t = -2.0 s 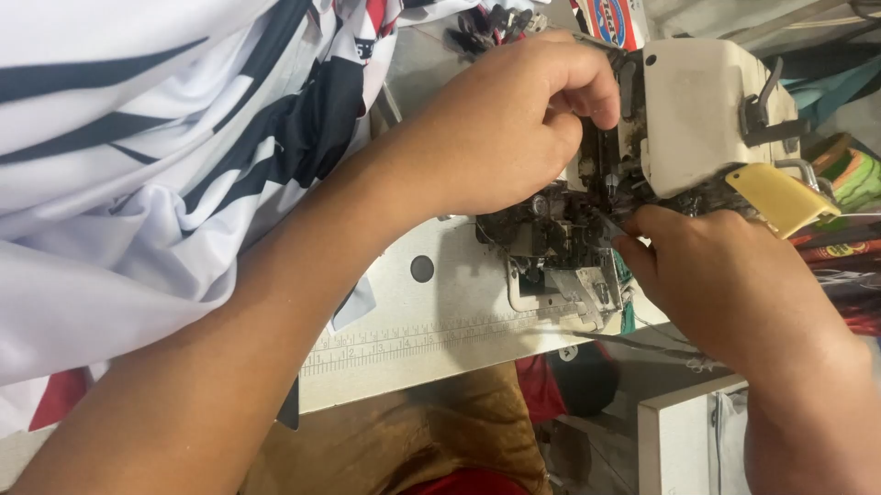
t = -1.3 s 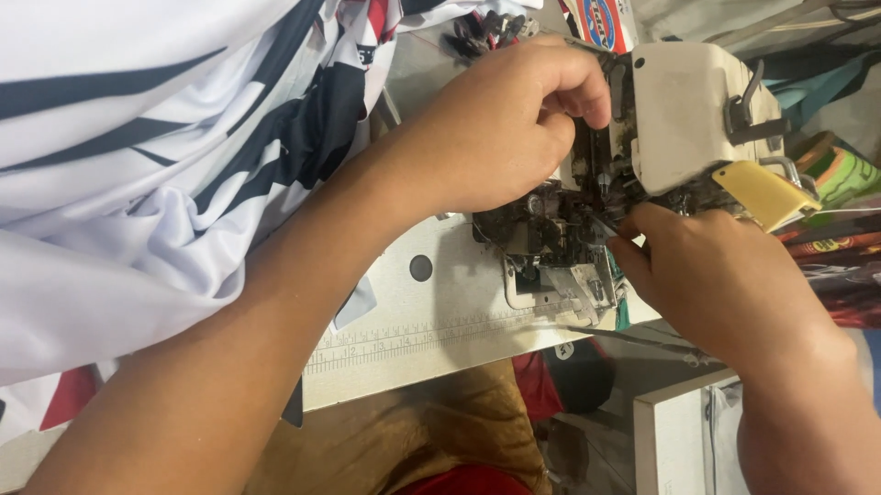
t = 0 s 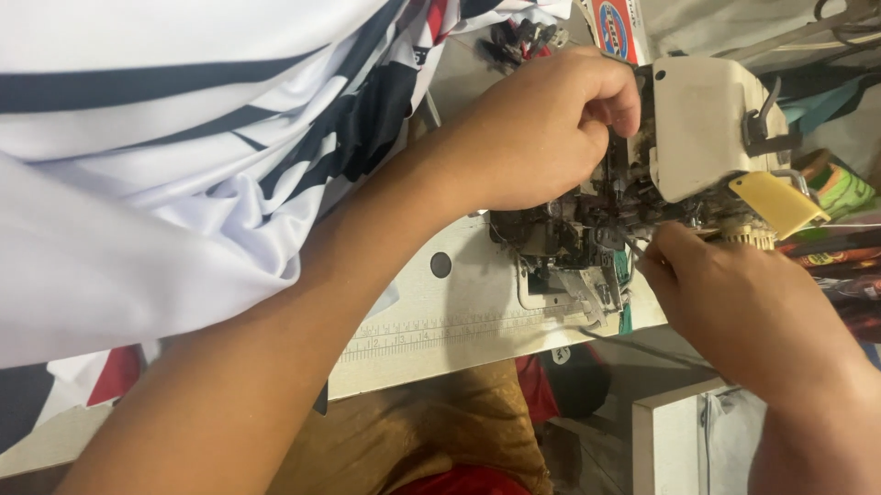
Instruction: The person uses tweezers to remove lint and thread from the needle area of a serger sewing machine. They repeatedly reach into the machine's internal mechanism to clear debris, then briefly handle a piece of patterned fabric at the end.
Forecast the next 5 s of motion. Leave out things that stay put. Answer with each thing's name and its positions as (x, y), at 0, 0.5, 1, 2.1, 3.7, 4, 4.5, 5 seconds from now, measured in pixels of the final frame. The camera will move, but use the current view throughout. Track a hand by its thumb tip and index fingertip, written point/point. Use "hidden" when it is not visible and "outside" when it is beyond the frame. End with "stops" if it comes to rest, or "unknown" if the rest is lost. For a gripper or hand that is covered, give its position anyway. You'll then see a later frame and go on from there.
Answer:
curved metal tweezers: (635, 247) (678, 360) (684, 380) (706, 441) hidden (640, 387) (606, 364) (597, 352)
left hand: (581, 117)/(624, 141) (580, 124)/(621, 141) (574, 178)/(582, 162) (583, 207)/(581, 193) outside (658, 426)/(672, 427) (603, 359)/(582, 345) (588, 330)/(577, 321)
right hand: (655, 262)/(679, 269) (715, 394)/(711, 381) (704, 397)/(697, 392) (729, 448)/(712, 447) unknown

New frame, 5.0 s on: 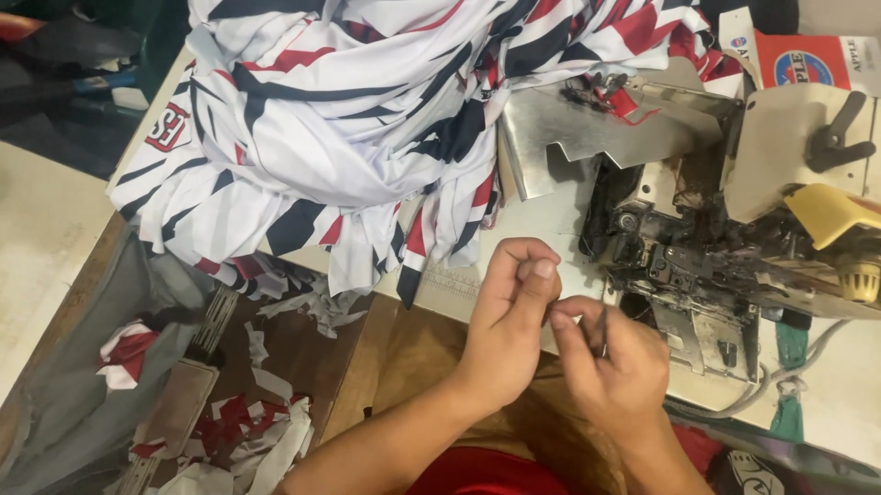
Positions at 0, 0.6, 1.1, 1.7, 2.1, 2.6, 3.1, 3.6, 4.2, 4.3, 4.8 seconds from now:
curved metal tweezers: (603, 331) (666, 319) (554, 308) (558, 308) (559, 308) (589, 305) (609, 299) (523, 56) hidden hidden hidden
left hand: (546, 268)/(554, 271) (542, 296)/(547, 298) (530, 271)/(534, 271) (545, 281)/(548, 284) (545, 278)/(550, 283) (533, 317)/(514, 278) (557, 337)/(575, 335) (502, 101)/(483, 119) (614, 216)/(604, 221) (624, 218)/(617, 223) (632, 228)/(618, 236)
right hand: (562, 318)/(563, 312) (627, 306)/(621, 298) (551, 335)/(544, 302) (555, 331)/(550, 303) (555, 332)/(554, 304) (581, 323)/(565, 305) (599, 316)/(582, 301) (655, 377)/(632, 367) (744, 318)/(729, 307) (741, 308)/(724, 297) (714, 289)/(713, 269)

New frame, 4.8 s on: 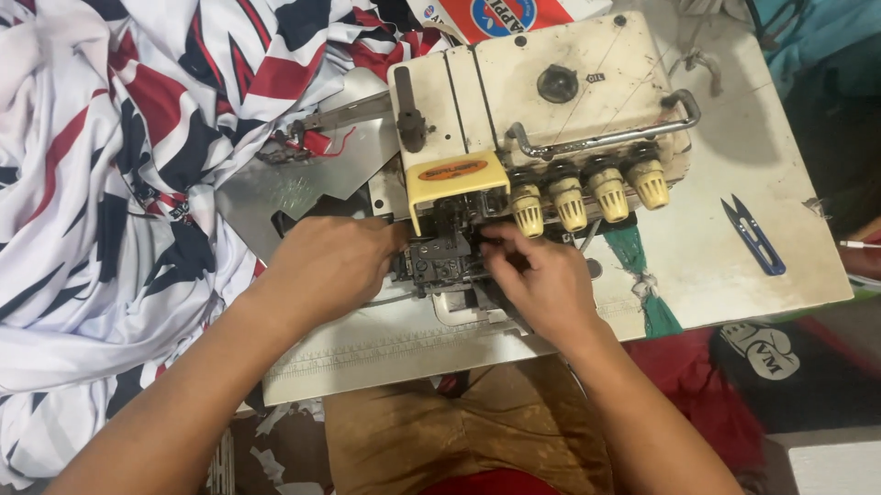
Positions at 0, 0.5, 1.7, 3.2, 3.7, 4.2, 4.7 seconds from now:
curved metal tweezers: hidden hidden (288, 239) (555, 387) (766, 305) (706, 307) (662, 291)
left hand: (378, 248)/(385, 255) (379, 248)/(369, 263) (290, 259)/(284, 261) (548, 423)/(551, 413) (751, 338)/(741, 325) (709, 330)/(691, 316) (669, 308)/(668, 306)
right hand: (493, 254)/(484, 237) (481, 252)/(479, 240) (542, 308)/(540, 295) (792, 355)/(794, 349) (792, 332)/(779, 336) (738, 314)/(732, 313) (718, 123)/(689, 98)

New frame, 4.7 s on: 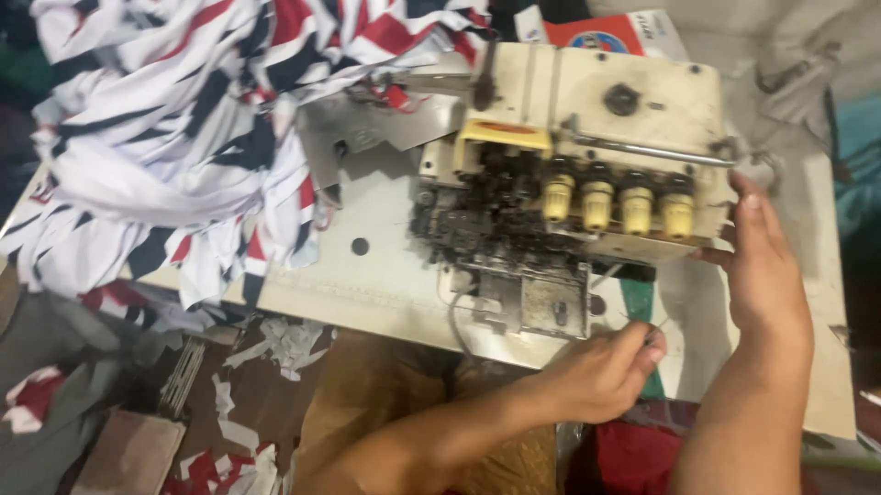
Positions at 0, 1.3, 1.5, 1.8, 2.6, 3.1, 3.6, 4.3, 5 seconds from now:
curved metal tweezers: (652, 337) (655, 342) (660, 353) (720, 455) (579, 399) (568, 371) (536, 436) (570, 358) (567, 365)
left hand: (653, 353)/(653, 356) (640, 364)/(639, 364) (643, 373)/(635, 371) (702, 476)/(713, 456) (539, 416)/(536, 403) (516, 358)/(524, 366) (464, 317)/(471, 323) (485, 350)/(491, 353) (474, 324)/(483, 315)
right hand: (759, 197)/(740, 173) (712, 213)/(713, 200) (706, 209)/(705, 196) (696, 202)/(694, 189) (556, 406)/(541, 389) (572, 380)/(572, 345) (505, 421)/(504, 411) (519, 336)/(518, 336) (578, 369)/(543, 323)

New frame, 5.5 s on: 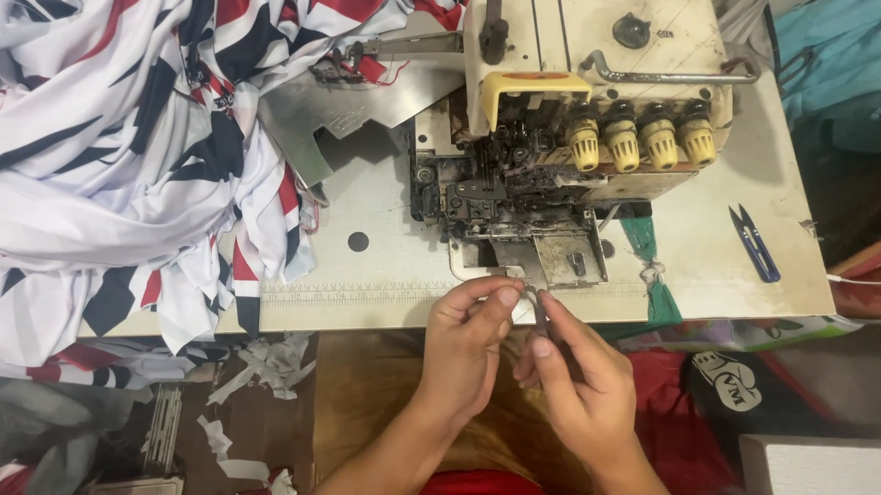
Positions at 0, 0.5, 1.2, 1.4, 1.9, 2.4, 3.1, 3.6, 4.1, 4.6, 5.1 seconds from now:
curved metal tweezers: (541, 318) (527, 321) (526, 309) (531, 279) (509, 285) (508, 285) (531, 220) (539, 229) stops
left hand: (511, 295)/(517, 284) (508, 294)/(514, 287) (509, 290)/(512, 286) (495, 273)/(497, 265) (487, 262)/(491, 255) (488, 266)/(493, 259) (387, 261)/(395, 241) (396, 261)/(406, 250) stops
right hand: (541, 344)/(543, 299) (529, 346)/(530, 307) (528, 329)/(526, 287) (533, 307)/(531, 264) (511, 312)/(510, 270) (513, 308)/(508, 273) (533, 230)/(522, 203) (532, 216)/(518, 198) stops

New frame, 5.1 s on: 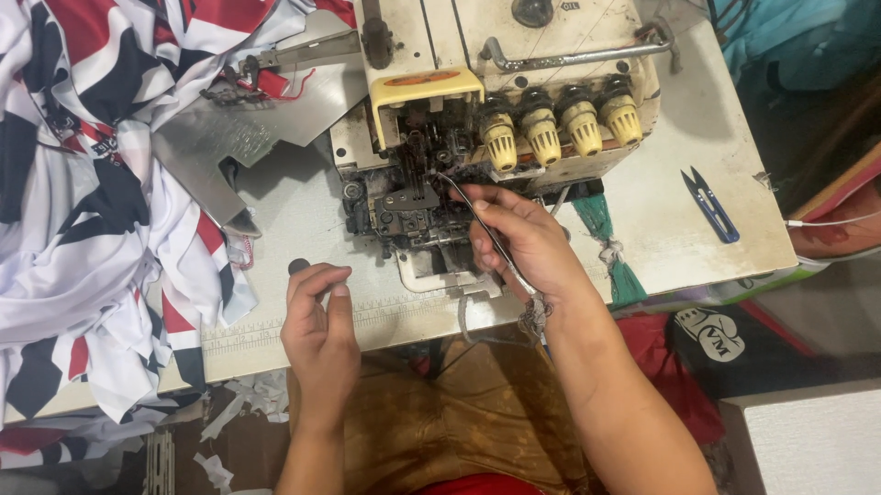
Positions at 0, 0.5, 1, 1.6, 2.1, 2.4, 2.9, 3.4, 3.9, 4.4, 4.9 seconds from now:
curved metal tweezers: (489, 232) (488, 230) (487, 230) (488, 233) (570, 243) (651, 219) (655, 241) stops
blue thread snips: (710, 206) (710, 206) (710, 206) (710, 206) (710, 206) (710, 206) (707, 201) (698, 238) (498, 324) (501, 317) (534, 318)
left hand: (341, 287)/(349, 273) (341, 286)/(349, 273) (341, 287)/(351, 273) (341, 287)/(351, 273) (413, 293)/(417, 270) (483, 280)/(479, 256) (443, 279)/(451, 299) (461, 272)/(464, 277) (453, 292)/(460, 301) (467, 308)/(473, 317) (475, 314)/(484, 323)
right hand: (476, 210)/(462, 195) (474, 208)/(462, 192) (474, 208)/(461, 192) (477, 209)/(462, 196) (585, 254)/(564, 235) (650, 223)/(644, 206) (707, 208)/(732, 177) (713, 237)/(694, 225) (513, 337)/(490, 318) (513, 326)/(491, 327) (490, 325)/(491, 299)

